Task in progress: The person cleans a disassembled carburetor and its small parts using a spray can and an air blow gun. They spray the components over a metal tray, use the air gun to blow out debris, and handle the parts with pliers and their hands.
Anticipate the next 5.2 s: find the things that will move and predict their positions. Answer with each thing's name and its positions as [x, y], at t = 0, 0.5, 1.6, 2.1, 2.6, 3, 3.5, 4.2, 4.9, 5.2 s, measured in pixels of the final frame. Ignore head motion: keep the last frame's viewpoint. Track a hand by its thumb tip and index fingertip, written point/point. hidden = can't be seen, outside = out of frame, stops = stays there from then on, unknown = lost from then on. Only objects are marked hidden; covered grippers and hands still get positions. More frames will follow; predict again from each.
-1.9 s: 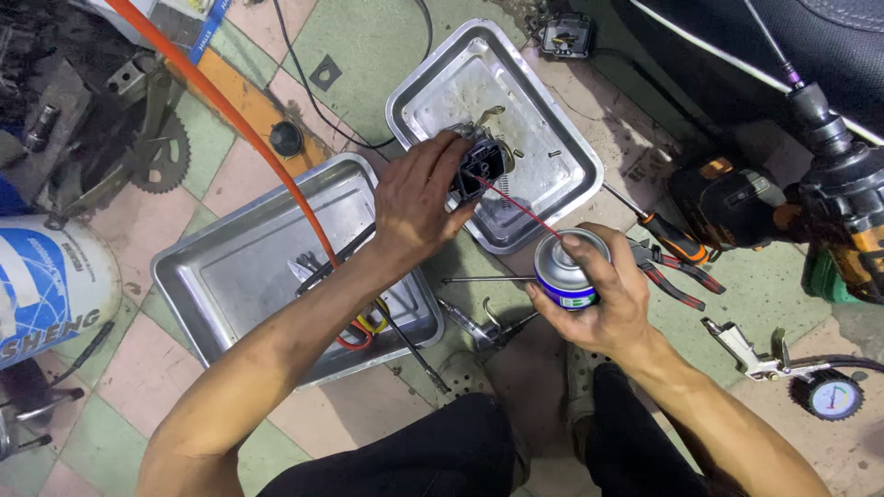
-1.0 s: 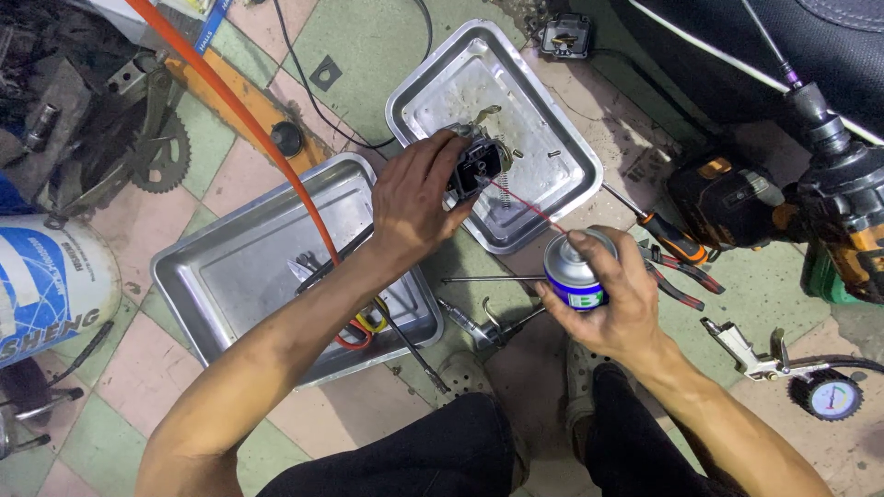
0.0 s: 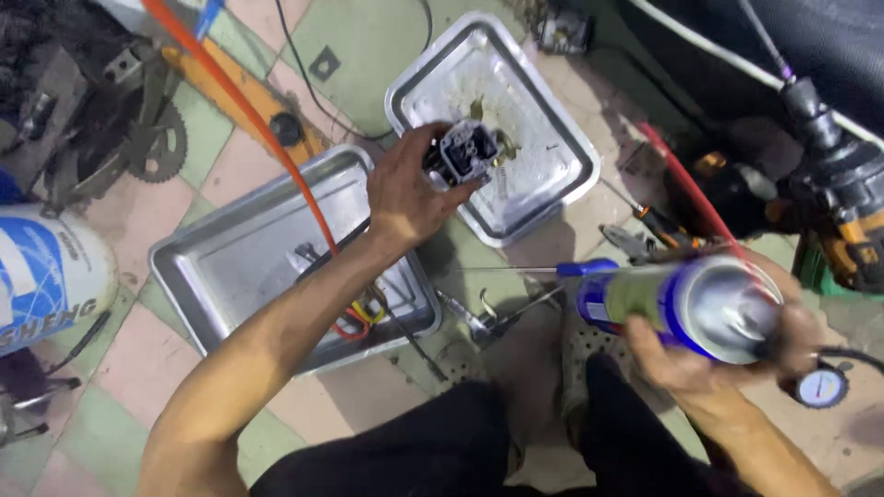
metal carburetor body: [464, 152] [470, 159] [476, 162] [472, 162] [475, 161] [474, 160] [466, 168] [462, 178] [461, 185] [457, 184]
blue spray can with red straw: [677, 306] [570, 284] [576, 273] [589, 279] [576, 277] [577, 276] [595, 280] [558, 280] [561, 260] [570, 261]
left hand: [478, 179]/[444, 126] [482, 195]/[451, 135] [481, 194]/[459, 143] [464, 165]/[442, 146] [463, 161]/[437, 147] [461, 159]/[433, 144] [430, 150]/[442, 175] [423, 172]/[451, 195] stops
right hand: [643, 309]/[775, 368] [538, 296]/[564, 251] [539, 282]/[568, 233] [556, 277]/[599, 226] [543, 287]/[570, 236] [545, 285]/[570, 233] [556, 287]/[597, 234] [530, 295]/[541, 244] [528, 269]/[549, 214] [537, 256]/[562, 196]

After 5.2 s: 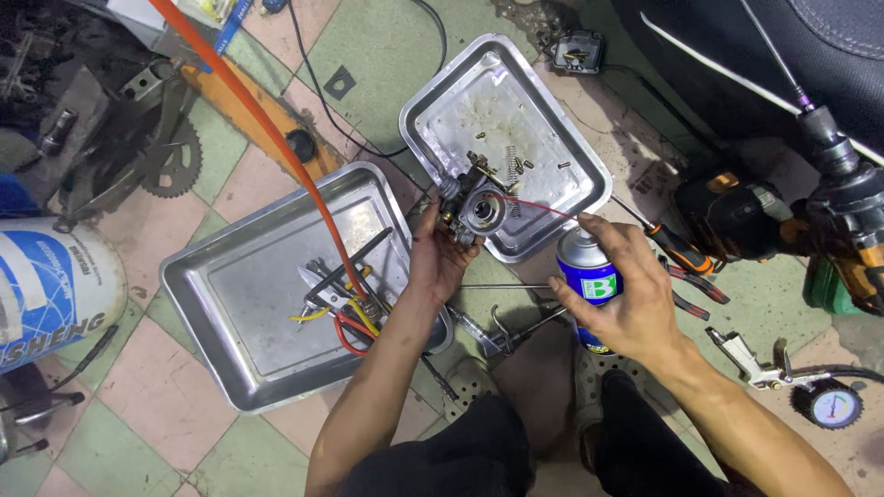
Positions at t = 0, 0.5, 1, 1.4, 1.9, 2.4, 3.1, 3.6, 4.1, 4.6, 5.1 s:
metal carburetor body: [472, 204] [471, 170] [454, 152] [451, 155] [449, 142] [446, 136] [442, 148] stops
blue spray can with red straw: [591, 284] [579, 251] [573, 218] [574, 219] [559, 213] [556, 212] [563, 231] [560, 227] [560, 229] [562, 224] [558, 216]
left hand: [433, 195]/[465, 214] [434, 174]/[457, 186] [422, 157]/[438, 174] [420, 160]/[440, 178] [413, 146]/[433, 158] [411, 141]/[430, 155] [402, 147]/[433, 166] [401, 146]/[434, 167] [404, 148]/[435, 168] stops
right hand: [557, 279]/[583, 221] [549, 233]/[579, 159] [545, 207]/[565, 135] [547, 208]/[569, 135] [538, 217]/[554, 168] [535, 215]/[549, 168] [541, 227]/[572, 169] [538, 224]/[567, 161] [537, 227]/[564, 163] [538, 222]/[565, 159] [540, 215]/[566, 153]

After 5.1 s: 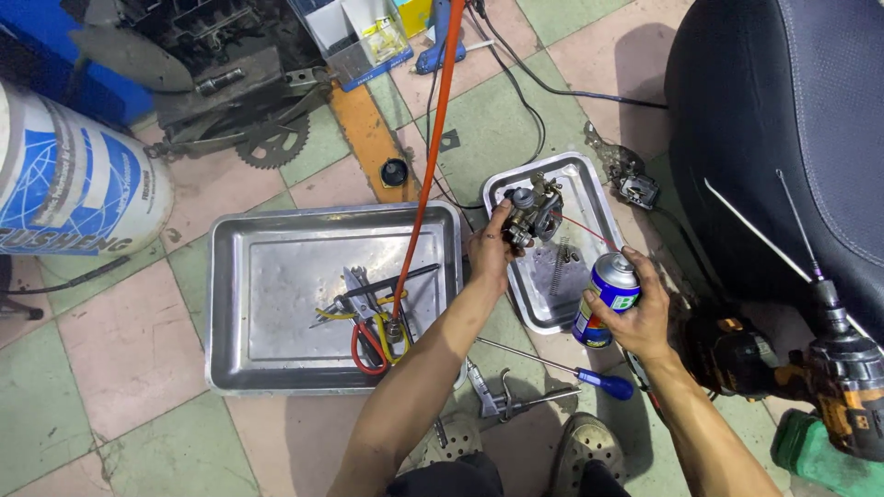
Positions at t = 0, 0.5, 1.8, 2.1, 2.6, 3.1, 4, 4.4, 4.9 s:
metal carburetor body: [532, 213] [529, 207] [535, 209] [544, 205] [541, 200] [546, 204] [549, 205] [549, 210] [551, 212]
blue spray can with red straw: [605, 300] [604, 297] [610, 298] [611, 301] [610, 299] [632, 325] [636, 331] [637, 333] [629, 330]
left hand: [506, 205]/[511, 226] [504, 199]/[506, 220] [512, 199]/[516, 218] [520, 194]/[521, 214] [516, 193]/[516, 212] [528, 190]/[525, 207] [536, 194]/[526, 212] [543, 198]/[527, 215] [547, 210]/[529, 219]
right hand: [588, 294]/[627, 252] [585, 291]/[623, 253] [589, 294]/[628, 260] [590, 301]/[628, 269] [588, 297]/[626, 264] [607, 315]/[648, 278] [608, 319]/[644, 282] [609, 320]/[646, 281] [603, 330]/[632, 288]

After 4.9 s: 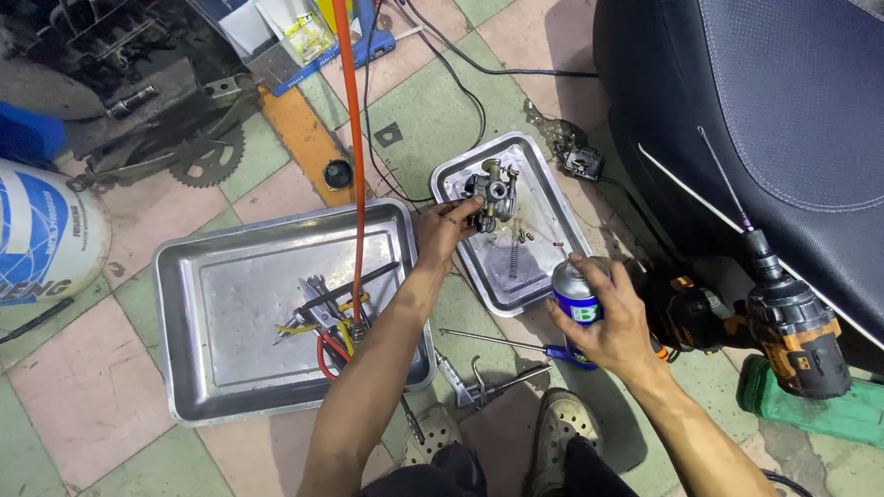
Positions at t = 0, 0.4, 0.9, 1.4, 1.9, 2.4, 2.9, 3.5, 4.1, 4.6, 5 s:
metal carburetor body: [492, 196] [494, 196] [493, 197] [498, 207] [492, 201] [497, 207] [498, 211] stops
blue spray can with red straw: [577, 304] [575, 305] [578, 302] [573, 298] [591, 293] [594, 296] [587, 295] [581, 293] [569, 287] stops
left hand: [486, 194]/[473, 205] [490, 202]/[472, 206] [494, 226]/[461, 195] [498, 238]/[486, 197] [488, 227]/[500, 206] [499, 235]/[499, 231] [505, 242]/[502, 233] [502, 248]/[504, 239] [501, 249]/[504, 240] [496, 249]/[505, 243] [489, 258]/[506, 239]
right hand: [554, 308]/[575, 263] [554, 311]/[572, 269] [553, 304]/[573, 258] [550, 309]/[565, 260] [563, 298]/[585, 245] [562, 297]/[585, 244] [551, 289]/[573, 230] [543, 281]/[563, 219] [541, 287]/[559, 232] [543, 295]/[564, 254] [547, 296]/[565, 258]

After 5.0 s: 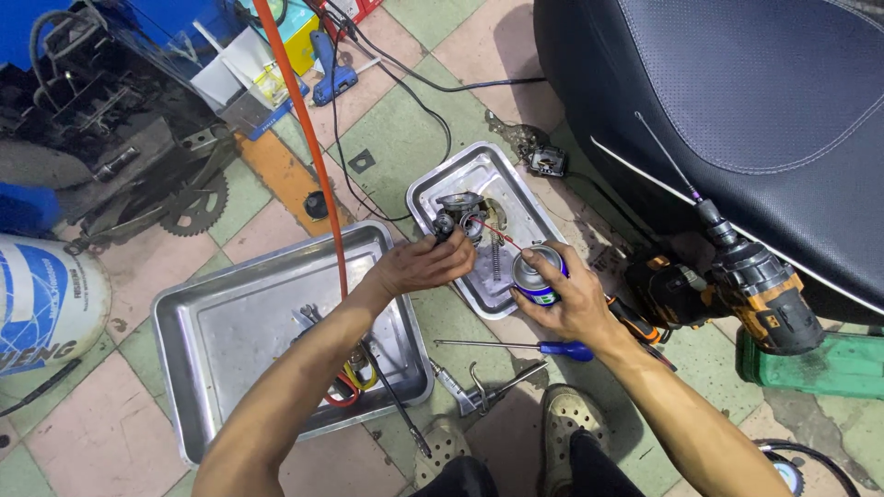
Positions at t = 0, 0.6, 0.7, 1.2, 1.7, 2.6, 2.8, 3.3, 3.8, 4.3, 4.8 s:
metal carburetor body: [460, 220] [459, 219] [458, 219] [459, 218] [464, 219] [466, 219] [466, 219] [468, 218] [472, 218] [473, 221] [474, 205]
blue spray can with red straw: [539, 277] [540, 277] [542, 275] [549, 276] [554, 286] [557, 286] [559, 285] [556, 288] [550, 287] [589, 320] [605, 350]
left hand: [452, 263]/[468, 242] [449, 259]/[462, 258] [449, 258]/[463, 258] [448, 251]/[463, 256] [446, 251]/[468, 254] [458, 253]/[469, 256] [459, 252]/[472, 256] [457, 249]/[473, 252] [466, 246]/[474, 243] [468, 225]/[439, 215] [450, 199]/[441, 226]
right hand: [517, 292]/[526, 253] [519, 289]/[526, 254] [520, 288]/[527, 253] [528, 290]/[533, 253] [531, 301]/[542, 262] [534, 301]/[546, 259] [535, 298]/[548, 258] [531, 302]/[543, 260] [526, 300]/[538, 258] [562, 315]/[593, 275] [578, 357]/[632, 319]

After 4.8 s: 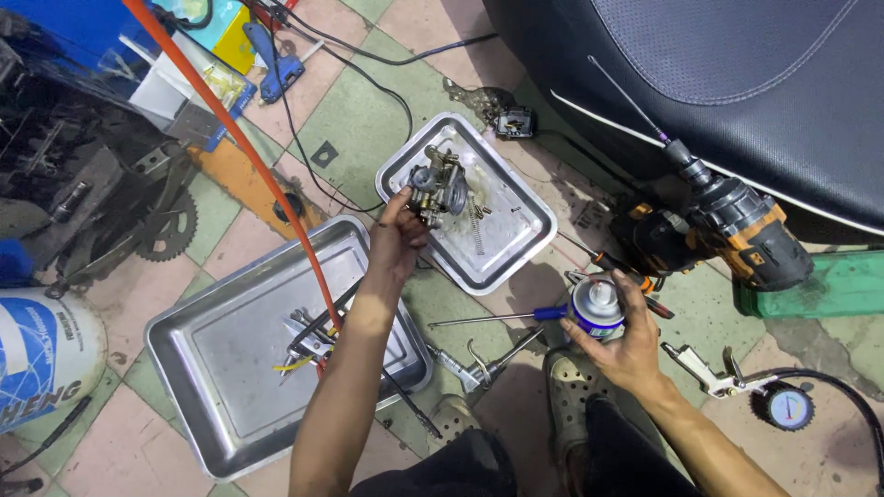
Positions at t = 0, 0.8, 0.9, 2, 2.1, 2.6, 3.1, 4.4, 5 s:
metal carburetor body: [438, 186] [441, 191] [443, 191] [444, 230] [442, 246] [412, 271] [356, 312] [315, 345] [256, 338]
blue spray can with red straw: [595, 312] [623, 347] stops
left hand: [411, 184]/[407, 213] [419, 197]/[423, 197] [423, 198]/[422, 205] [460, 249]/[417, 227] [458, 265]/[417, 240] [416, 310]/[366, 288] [343, 347]/[343, 332] [307, 350]/[329, 337] [233, 336]/[248, 344]
right hand: [567, 325]/[615, 278] [608, 365]/[657, 325] [611, 366]/[655, 329] [652, 405]/[680, 313] [671, 358]/[702, 285] [442, 280]/[449, 249] [391, 318]/[384, 271] [454, 272]/[455, 238] [480, 332]/[465, 303]

